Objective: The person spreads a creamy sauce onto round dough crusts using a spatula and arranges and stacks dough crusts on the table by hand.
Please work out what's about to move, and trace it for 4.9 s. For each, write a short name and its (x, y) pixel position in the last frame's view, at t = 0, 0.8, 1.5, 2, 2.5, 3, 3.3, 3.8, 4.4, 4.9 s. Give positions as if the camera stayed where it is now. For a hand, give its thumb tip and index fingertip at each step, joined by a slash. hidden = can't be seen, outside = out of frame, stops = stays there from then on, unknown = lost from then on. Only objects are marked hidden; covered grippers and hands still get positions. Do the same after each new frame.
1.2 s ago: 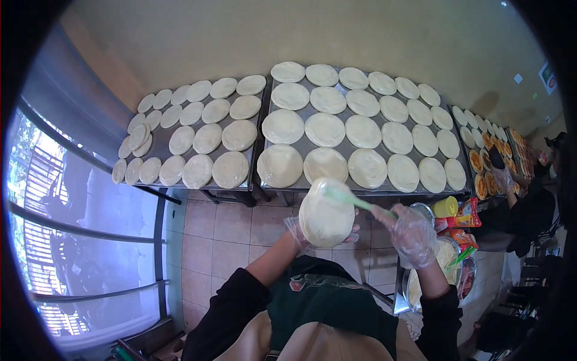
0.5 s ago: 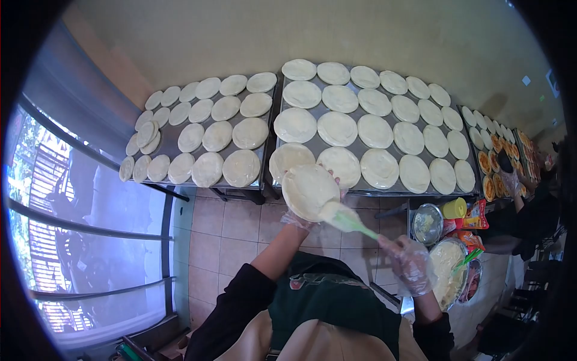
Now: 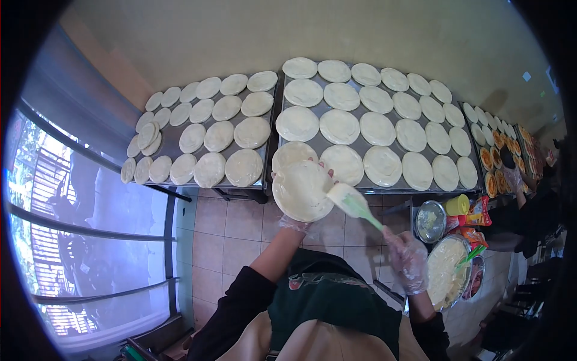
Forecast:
round dough crust: (304, 190) (316, 191) (323, 193) (337, 193) (337, 204) (334, 216) (328, 219) (324, 223) (326, 222) (328, 220)
light green spatula: (357, 208) (367, 219) (377, 196) (368, 195) (365, 196) (360, 195) (351, 196) (341, 192) (333, 217) (353, 179)
left hand: (282, 175)/(310, 161) (314, 181)/(327, 163) (345, 205)/(329, 171) (344, 209)/(340, 177) (348, 200)/(360, 182) (318, 187)/(356, 190) (313, 189)/(352, 192) (315, 198)/(347, 203) (319, 197)/(352, 203) (317, 193)/(354, 198)
right hand: (393, 247)/(383, 232) (391, 258)/(386, 243) (397, 244)/(392, 227) (393, 239)/(389, 223) (403, 232)/(398, 216) (405, 223)/(395, 210) (399, 217)/(389, 203) (393, 219)/(375, 204) (388, 226)/(367, 218) (399, 205)/(387, 192)

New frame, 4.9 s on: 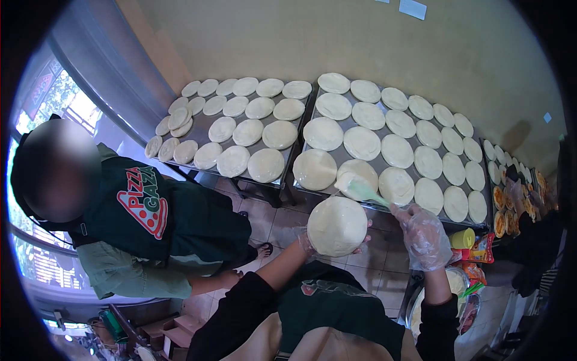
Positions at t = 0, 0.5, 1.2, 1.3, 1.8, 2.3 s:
round dough crust: (337, 227) (331, 212) (332, 207) (328, 207) (327, 208) (337, 217)
light green spatula: (366, 192) (369, 212) (356, 245) (372, 242) (372, 242) (384, 236)
left hand: (332, 200)/(364, 211) (333, 200)/(353, 192) (321, 198)/(341, 182) (304, 192)/(335, 179) (317, 199)/(336, 184) (341, 208)/(351, 192)
right hand: (404, 223)/(395, 209) (402, 246)/(398, 233) (390, 278)/(384, 265) (398, 278)/(393, 264) (395, 280)/(393, 267) (401, 271)/(400, 260)

